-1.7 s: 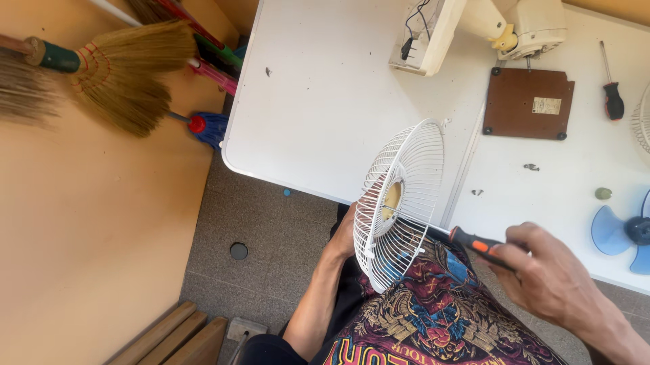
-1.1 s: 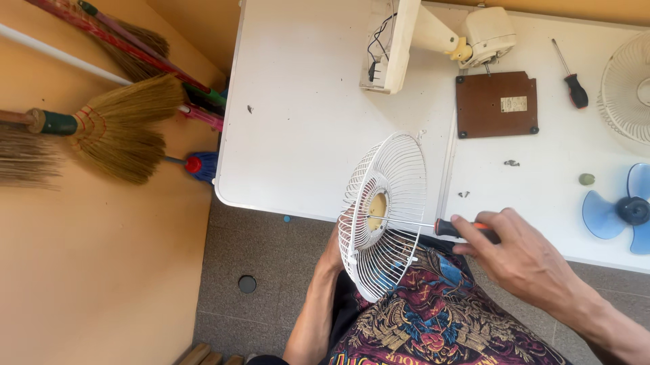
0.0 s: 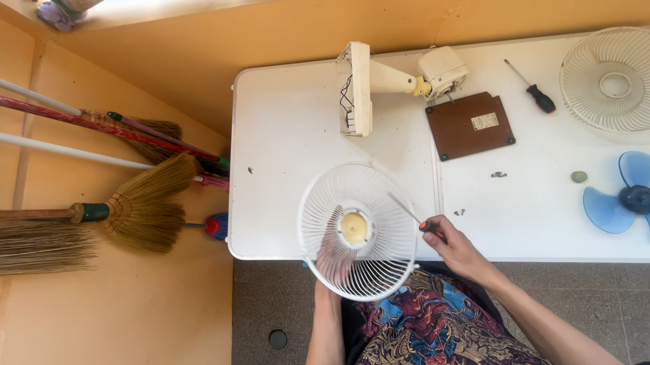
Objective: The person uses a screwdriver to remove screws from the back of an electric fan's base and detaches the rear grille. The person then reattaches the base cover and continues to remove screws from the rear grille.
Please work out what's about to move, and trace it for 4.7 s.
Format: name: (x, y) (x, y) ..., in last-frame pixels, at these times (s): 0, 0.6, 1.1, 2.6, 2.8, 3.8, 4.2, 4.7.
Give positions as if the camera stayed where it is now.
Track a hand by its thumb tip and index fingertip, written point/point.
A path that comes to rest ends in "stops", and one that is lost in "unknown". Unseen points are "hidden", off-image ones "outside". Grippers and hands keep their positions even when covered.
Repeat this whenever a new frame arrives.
white fan grille with yellow hub: (356, 230) (297, 208) (296, 200) (303, 201) stops
black and orange screwdriver: (421, 224) (444, 219) (445, 185) (517, 84) (538, 115) outside outside outside
cream fan body with base and motor: (391, 83) (391, 83) (391, 83) (429, 61) (421, 60) (427, 66) (437, 66) (440, 61)
brown base cover plate: (469, 126) (469, 126) (469, 126) (469, 126) (469, 126) (643, 15) outside outside
left hand: (329, 233)/(342, 222) (280, 219)/(287, 207) (277, 227)/(259, 219) (391, 80)/(383, 79) (387, 82)/(380, 82) (397, 81)/(391, 81) (402, 79)/(398, 75) (404, 80)/(406, 74)
right hand: (426, 234)/(425, 231) (440, 227)/(436, 222) (431, 178)/(425, 186) (517, 67)/(494, 83) (525, 98)/(522, 116) outside outside outside

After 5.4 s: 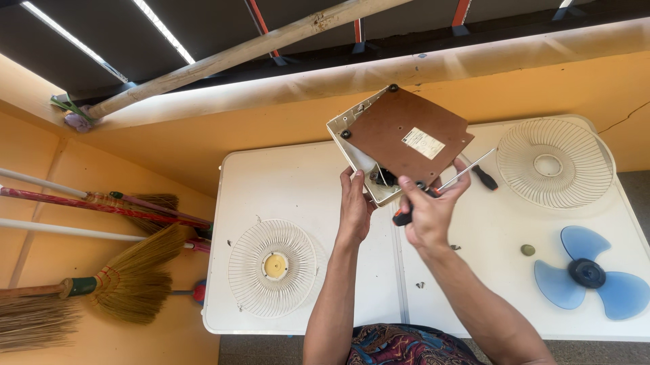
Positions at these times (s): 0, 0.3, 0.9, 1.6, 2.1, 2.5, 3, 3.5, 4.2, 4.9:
black and orange screwdriver: (433, 193) (420, 206) (476, 174) (523, 161) (478, 175) (469, 180) (454, 175) (457, 175) (451, 179) (455, 183)
cream fan body with base and motor: (370, 157) (383, 146) (381, 147) (388, 149) (386, 153) (391, 151) (390, 159) (389, 160) (383, 166) (392, 177)
brown base cover plate: (408, 137) (394, 146) (396, 144) (460, 98) (395, 149) (390, 159) (386, 168) (385, 169) (381, 166) (392, 176)
left hand: (357, 173)/(359, 164) (357, 174)/(361, 166) (358, 175)/(358, 166) (358, 175)/(361, 167) (346, 172)/(363, 171) (357, 174)/(360, 171) (349, 178)/(339, 161) (341, 180)/(350, 181) (342, 179)/(334, 176) (361, 178)/(342, 158)
right hand: (405, 180)/(450, 158) (414, 187)/(419, 179) (452, 162)/(450, 160) (504, 144)/(504, 141) (454, 168)/(453, 163) (442, 177)/(448, 168) (432, 171)/(432, 156) (435, 171)/(431, 158) (431, 172)/(424, 160) (428, 180)/(436, 166)

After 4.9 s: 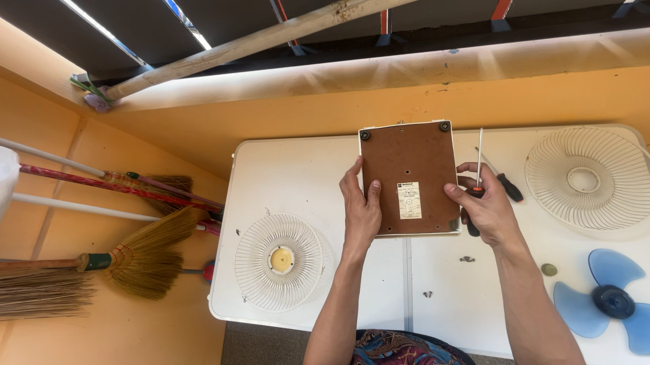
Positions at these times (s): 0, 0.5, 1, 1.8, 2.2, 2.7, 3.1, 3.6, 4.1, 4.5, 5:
black and orange screwdriver: (477, 190) (486, 192) (542, 213) (474, 237) (472, 236) (474, 232) (476, 229) (493, 209) (458, 155) (499, 145) (564, 216)
cream fan body with base and motor: (409, 178) (412, 178) (408, 188) (411, 203) (410, 206) (412, 199) (411, 196) (413, 192) (413, 196) (403, 194) (403, 191)
brown base cover plate: (409, 178) (412, 178) (408, 189) (411, 210) (411, 214) (411, 202) (411, 199) (413, 193) (414, 197) (421, 184) (510, 136)
left hand: (376, 178)/(358, 155) (399, 189)/(369, 165) (395, 203)/(366, 175) (401, 224)/(374, 191) (398, 223)/(372, 196) (403, 204)/(380, 194) (400, 199)/(381, 191) (366, 191)/(378, 194) (360, 193)/(378, 193) (342, 188)/(371, 180) (347, 190)/(369, 182)
right hand: (448, 184)/(458, 170) (468, 192)/(486, 175) (513, 212)/(521, 206) (450, 243)/(455, 222) (446, 247)/(452, 224) (451, 234)/(454, 217) (453, 228)/(454, 214) (468, 198)/(477, 176) (456, 148)/(458, 142) (475, 135)/(486, 129) (553, 203)/(554, 178)

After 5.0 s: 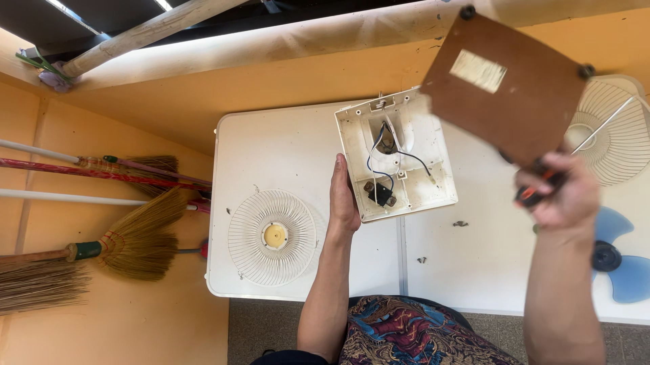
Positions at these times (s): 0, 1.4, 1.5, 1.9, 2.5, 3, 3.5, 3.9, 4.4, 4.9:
black and orange screwdriver: (559, 170) (512, 194) (484, 193) (471, 188) (468, 184) (486, 209) (451, 243) (464, 235) (487, 217) (454, 181)
cream fan body with base and motor: (395, 156) (387, 144) (388, 144) (385, 145) (395, 149) (402, 150) (406, 151) (399, 150) (398, 150) (406, 152)
brown base cover plate: (505, 89) (394, 152) (393, 151) (386, 148) (395, 149) (402, 150) (406, 151) (399, 150) (398, 150) (406, 152)
small metal screw: (464, 224) (464, 224) (464, 224) (464, 224) (464, 224) (464, 224) (464, 224) (464, 224) (485, 217) hidden
left hand: (337, 159)/(360, 149) (354, 155)/(357, 152) (353, 156)/(354, 151) (370, 160)/(351, 149) (379, 157)/(364, 152) (389, 161)/(368, 154) (395, 165)/(372, 155) (387, 164)/(365, 151) (386, 164)/(366, 153) (394, 165)/(374, 157)
right hand: (548, 158)/(550, 131) (472, 197)/(483, 171) (457, 197)/(467, 168) (443, 188)/(447, 164) (441, 184)/(445, 155) (481, 177)/(470, 171) (446, 246)/(445, 242) (456, 234)/(455, 224) (480, 215)/(482, 212) (438, 176)/(437, 169)

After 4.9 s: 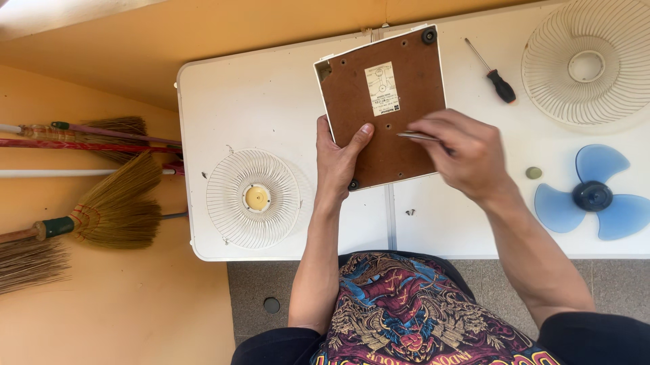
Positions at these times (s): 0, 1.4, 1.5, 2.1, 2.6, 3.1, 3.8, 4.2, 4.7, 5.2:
black and orange screwdriver: (437, 142) (389, 124) (453, 100) (463, 134) (458, 128) (438, 131) (438, 121) (431, 120) (401, 133) (399, 135)
small metal screw: hidden hidden (380, 122) (383, 120) (378, 125) (387, 123) (374, 132) (371, 131) (363, 140) (368, 136)
right hand: (419, 136)/(418, 128) (392, 137)/(396, 112) (409, 137)/(414, 82) (469, 147)/(473, 128) (462, 143)/(470, 128) (465, 157)/(450, 131) (454, 123)/(478, 104) (443, 123)/(465, 104) (405, 154)/(406, 115) (411, 156)/(405, 122)

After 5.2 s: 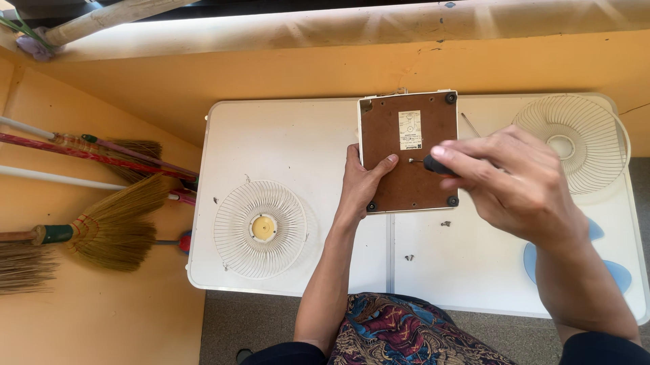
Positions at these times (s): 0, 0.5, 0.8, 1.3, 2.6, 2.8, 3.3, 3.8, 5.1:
black and orange screwdriver: (435, 162) (439, 156) (450, 166) (438, 161) (436, 150) (423, 159) (440, 151) (447, 148) (506, 243)
right hand: (442, 181)/(443, 151) (444, 175)/(437, 146) (446, 175)/(487, 170) (442, 174)/(437, 145) (436, 169)/(433, 146) (424, 175)/(417, 147) (436, 162)/(438, 134) (427, 171)/(423, 143) (461, 216)/(457, 209)

